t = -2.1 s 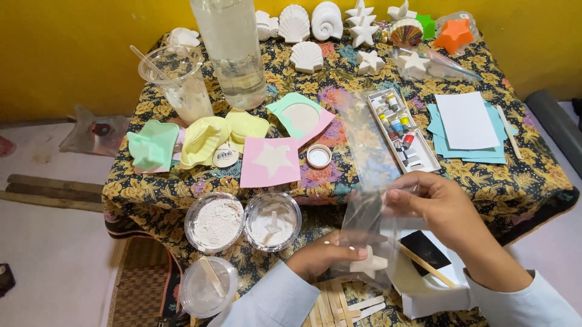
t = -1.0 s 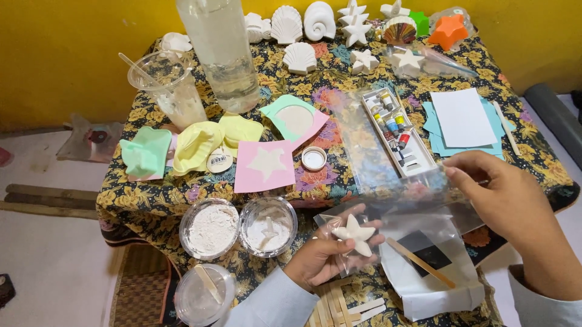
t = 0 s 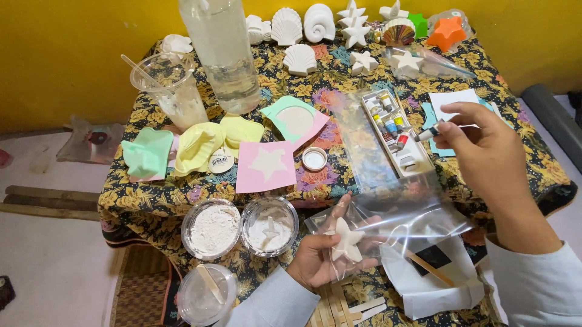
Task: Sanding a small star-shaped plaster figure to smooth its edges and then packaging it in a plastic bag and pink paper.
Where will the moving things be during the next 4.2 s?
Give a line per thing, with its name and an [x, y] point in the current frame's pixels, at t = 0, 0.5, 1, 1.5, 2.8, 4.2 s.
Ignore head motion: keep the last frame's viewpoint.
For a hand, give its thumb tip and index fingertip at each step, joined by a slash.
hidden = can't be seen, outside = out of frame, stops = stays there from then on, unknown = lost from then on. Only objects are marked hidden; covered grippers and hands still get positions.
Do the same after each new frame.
clear plastic cone bag: [387, 232] [381, 231] [381, 230] [380, 225] [384, 219] [379, 226]
small paint tube with dark label: [428, 134] [479, 204] [472, 214] [435, 206] [359, 221] [353, 222]
left hand: [341, 240]/[349, 196] [333, 242]/[339, 200] [332, 241]/[339, 204] [330, 237]/[345, 195] [330, 222]/[355, 199] [325, 230]/[351, 198]
right hand: [442, 124]/[440, 114] [506, 199]/[496, 188] [498, 209]/[487, 197] [451, 199]/[443, 199] [462, 162]/[420, 176] [420, 182]/[427, 158]

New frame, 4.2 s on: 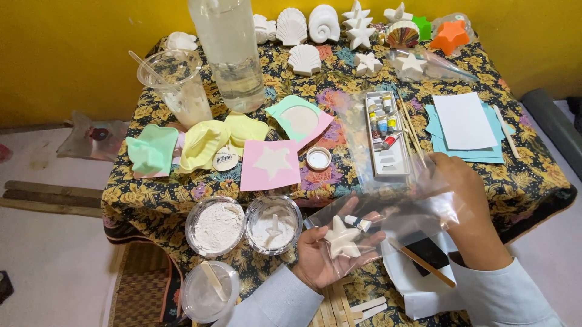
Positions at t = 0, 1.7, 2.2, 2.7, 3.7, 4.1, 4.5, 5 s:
clear plastic cone bag: [384, 227] [387, 225] [385, 226] [383, 230] [388, 236] [387, 236] [401, 224] [378, 239]
white plaster starfish: [342, 239] [343, 238] [342, 238] [344, 241] [345, 243] [344, 243] [358, 246] [375, 258]
small paint tube with dark label: [357, 223] [358, 224] [358, 224] [362, 227] [364, 232] [362, 231] [371, 229] [370, 237]
thin wooden paintbrush: hidden hidden hidden [473, 222] [383, 250] [388, 247] [407, 236] [392, 255]
left hand: [329, 231]/[355, 199] [330, 233]/[354, 197] [329, 232]/[353, 198] [332, 234]/[357, 203] [338, 230]/[363, 205] [334, 236]/[356, 203] [338, 239]/[355, 203] [359, 241]/[375, 244]

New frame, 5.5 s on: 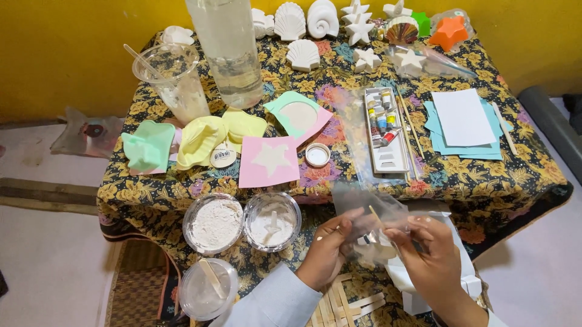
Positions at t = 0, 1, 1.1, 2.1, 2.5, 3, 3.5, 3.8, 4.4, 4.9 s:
clear plastic cone bag: [373, 223] [366, 219] [364, 220] [360, 240] [358, 239] [367, 239] stops
white plaster starfish: [373, 247] hidden hidden [360, 262] [360, 262] [365, 262] [360, 252] [358, 250] hidden hidden
small paint tube with dark label: [368, 239] hidden hidden [349, 250] [350, 248] [352, 251] hidden hidden hidden hidden
thin wooden paintbrush: [384, 229] [366, 232] [357, 228] [363, 243] [362, 240] [366, 243] hidden hidden hidden hidden
left hand: [351, 220]/[364, 211] [361, 232]/[364, 221] [357, 230]/[359, 225] [345, 213]/[350, 211] [340, 209]/[348, 211] [353, 220]/[358, 222] [359, 230]/[362, 225] [351, 225]/[357, 221] [351, 228]/[358, 220] [354, 236]/[355, 230]
right hand: [390, 241]/[414, 220] [370, 231]/[365, 222] [368, 233]/[362, 226] [371, 228]/[364, 223] [374, 226]/[368, 228] [380, 230]/[375, 222] [403, 232]/[402, 216] [398, 231]/[422, 212] [395, 236]/[400, 213] [392, 243]/[418, 210]

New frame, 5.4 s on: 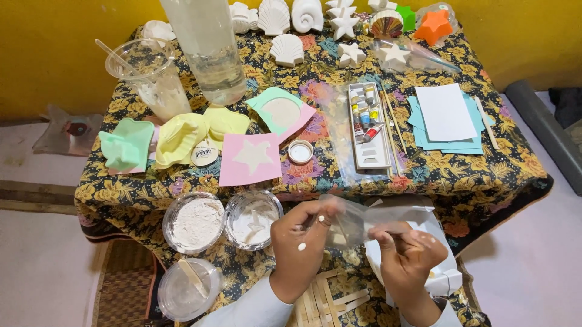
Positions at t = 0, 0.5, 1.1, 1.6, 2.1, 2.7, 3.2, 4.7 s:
clear plastic cone bag: [353, 223] [367, 207] [353, 204] [348, 214] [336, 215] [342, 217] [360, 231] [357, 232]
white plaster starfish: [340, 236] [354, 232] [338, 231] [337, 229] [336, 233] hidden hidden [353, 248]
thin wooden paintbrush: [342, 227] [359, 220] [346, 217] [351, 219] [347, 221] [349, 218] hidden hidden
left hand: [328, 210]/[338, 207] [353, 199]/[353, 193] [335, 192]/[339, 191] [323, 186]/[336, 192] [312, 187]/[318, 199] [329, 195]/[333, 196] [348, 227]/[361, 223] [346, 235]/[335, 215]
right hand: [380, 233]/[411, 237] [379, 233]/[385, 218] [365, 235]/[369, 220] [371, 232]/[371, 212] [369, 234]/[364, 217] [367, 228]/[360, 222] [353, 243]/[350, 232] [369, 224]/[370, 216]

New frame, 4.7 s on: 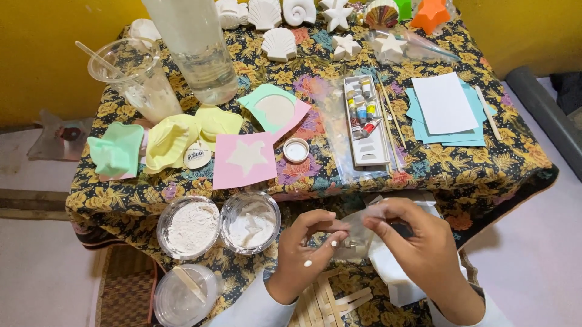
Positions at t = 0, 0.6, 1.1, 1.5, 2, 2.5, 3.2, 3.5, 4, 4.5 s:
clear plastic cone bag: [356, 233] [355, 223] [360, 223] [357, 231] [351, 255] [353, 255] [352, 248] [353, 247] [353, 252] [346, 246]
white plaster starfish: [353, 249] [358, 239] [356, 249] [354, 257] [352, 267] [348, 268] [350, 258] [351, 256] [351, 261] [344, 254]
left hand: [345, 236]/[334, 216] [335, 237]/[344, 225] [343, 227]/[345, 212] [338, 228]/[344, 222] [353, 246]/[355, 232] [351, 235]/[357, 234] [351, 234]/[344, 211] [349, 233]/[347, 206] [349, 232]/[352, 231] [347, 221]/[345, 221]
right hand: [369, 224]/[370, 216] [368, 219]/[362, 210] [394, 221]/[368, 200] [387, 224]/[379, 212] [364, 234]/[359, 231] [355, 209]/[354, 223] [346, 211]/[342, 210] [343, 215]/[340, 193] [351, 213]/[355, 206] [347, 221]/[341, 211]

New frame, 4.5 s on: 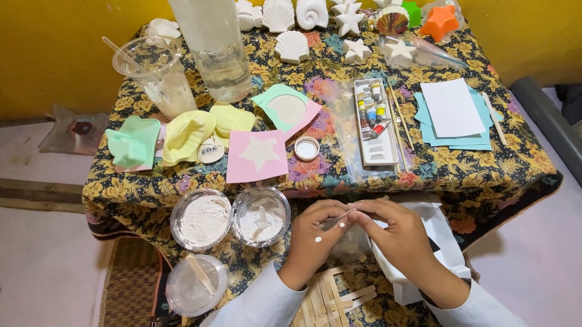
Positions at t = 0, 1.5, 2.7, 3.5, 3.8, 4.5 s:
clear plastic cone bag: [353, 242] [385, 215] [397, 40] [422, 74] [421, 79] [418, 83]
white plaster starfish: [351, 249] [372, 230] [380, 45] [401, 78] [401, 81] [402, 85]
thin wooden paintbrush: hidden [404, 221] [406, 44] [426, 84] [426, 86] [426, 91]
left hand: [354, 217]/[352, 217] [337, 221]/[367, 206] [318, 203]/[349, 193] [313, 205]/[344, 192] stops
right hand: [354, 217]/[348, 208] [419, 161]/[408, 168] [451, 9]/[449, 8] [465, 56]/[464, 52] [459, 58]/[473, 71] [456, 68]/[468, 77]

